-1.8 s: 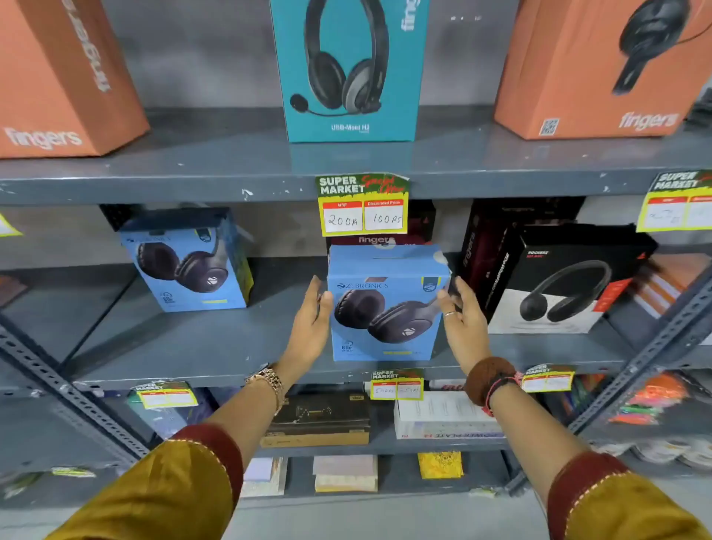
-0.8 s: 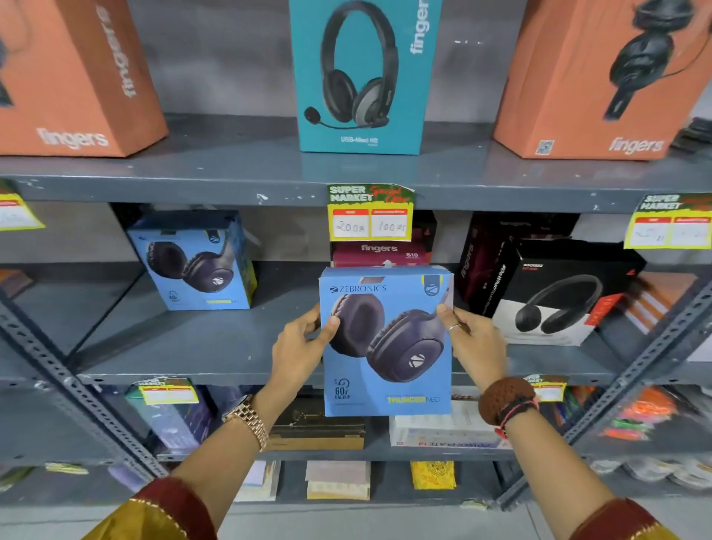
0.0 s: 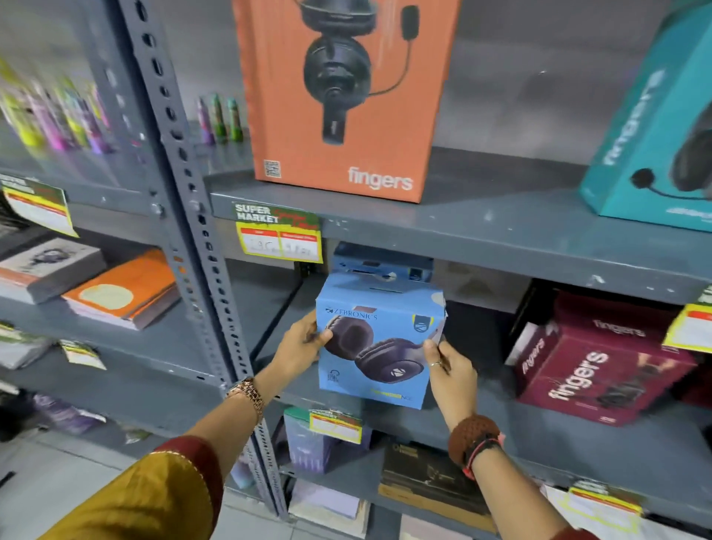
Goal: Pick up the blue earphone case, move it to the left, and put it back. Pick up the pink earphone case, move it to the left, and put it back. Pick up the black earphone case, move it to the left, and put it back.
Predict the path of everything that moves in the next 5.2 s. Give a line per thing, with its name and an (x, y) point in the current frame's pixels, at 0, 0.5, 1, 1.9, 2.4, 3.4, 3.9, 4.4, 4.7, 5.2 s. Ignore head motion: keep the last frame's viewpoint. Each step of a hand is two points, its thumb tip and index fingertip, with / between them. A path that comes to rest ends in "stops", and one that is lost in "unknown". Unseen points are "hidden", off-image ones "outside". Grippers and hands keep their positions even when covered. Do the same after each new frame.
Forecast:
dark pink Fingers headphone box: (601, 370) (601, 370) (601, 370) (594, 371) (619, 400) (482, 378) (483, 363) (471, 363) stops
left hand: (327, 332)/(334, 313) (329, 327)/(332, 301) (352, 351)/(349, 333) (564, 350)/(535, 341) (624, 398)/(568, 365) (451, 410)/(446, 370) (445, 403)/(437, 365) (592, 478)/(571, 428) outside/(707, 430) outside
right hand: (426, 340)/(427, 352) (418, 339)/(411, 347) (529, 397)/(528, 379) (683, 379)/(672, 369) outside/(709, 391) (556, 379)/(549, 364) (555, 382)/(553, 358) outside outside outside

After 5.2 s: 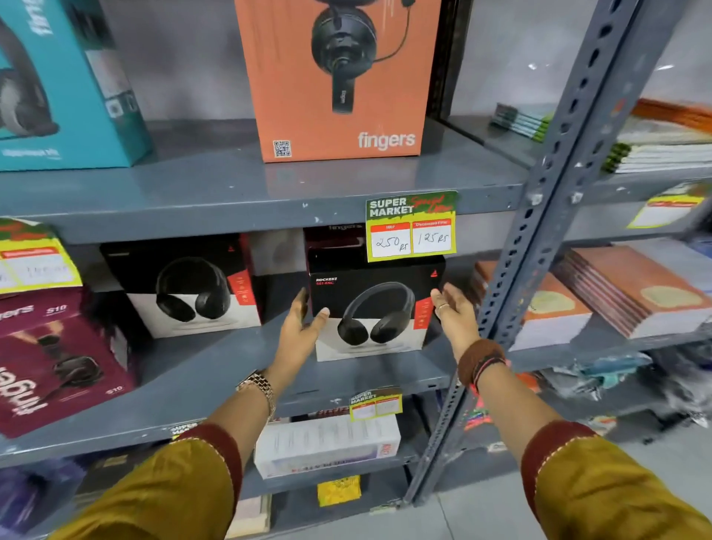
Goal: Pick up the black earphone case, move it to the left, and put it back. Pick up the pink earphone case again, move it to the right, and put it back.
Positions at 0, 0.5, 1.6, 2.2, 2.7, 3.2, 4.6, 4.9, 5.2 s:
dark pink Fingers headphone box: (53, 365) (53, 365) (53, 365) (53, 365) (53, 365) (54, 355) (337, 342) (358, 321) (359, 311)
black and white headphone box: (374, 307) (372, 323) (226, 343) (196, 324) (185, 327) stops
left hand: (326, 313)/(307, 291) (323, 322)/(303, 295) (149, 367)/(140, 339) (141, 363)/(113, 317) (15, 426)/(25, 400) outside (280, 354)/(273, 332) (318, 326)/(303, 308) (323, 314)/(306, 297)
right hand: (431, 293)/(442, 287) (427, 300)/(436, 300) (273, 320)/(285, 316) (246, 308)/(264, 305) (142, 394)/(134, 382) (17, 339)/(77, 307) (395, 332)/(388, 321) (422, 302)/(407, 298) (429, 287)/(408, 285)

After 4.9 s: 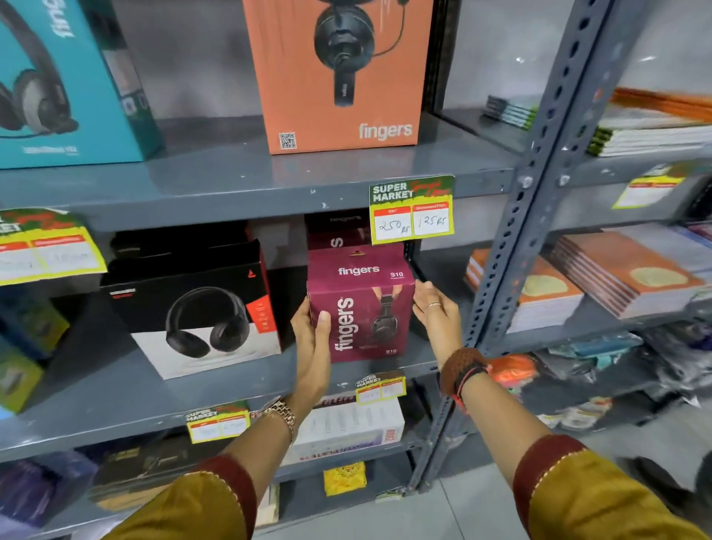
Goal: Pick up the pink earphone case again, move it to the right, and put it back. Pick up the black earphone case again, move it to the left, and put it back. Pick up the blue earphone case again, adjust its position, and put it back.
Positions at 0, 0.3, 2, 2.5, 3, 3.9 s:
blue Zebronics headphone box: (13, 379) (13, 379) (13, 379) (13, 379) (13, 379) (36, 350)
dark pink Fingers headphone box: (360, 308) (361, 299) (384, 296) stops
right hand: (423, 284)/(408, 282) (429, 271)/(408, 270) unknown

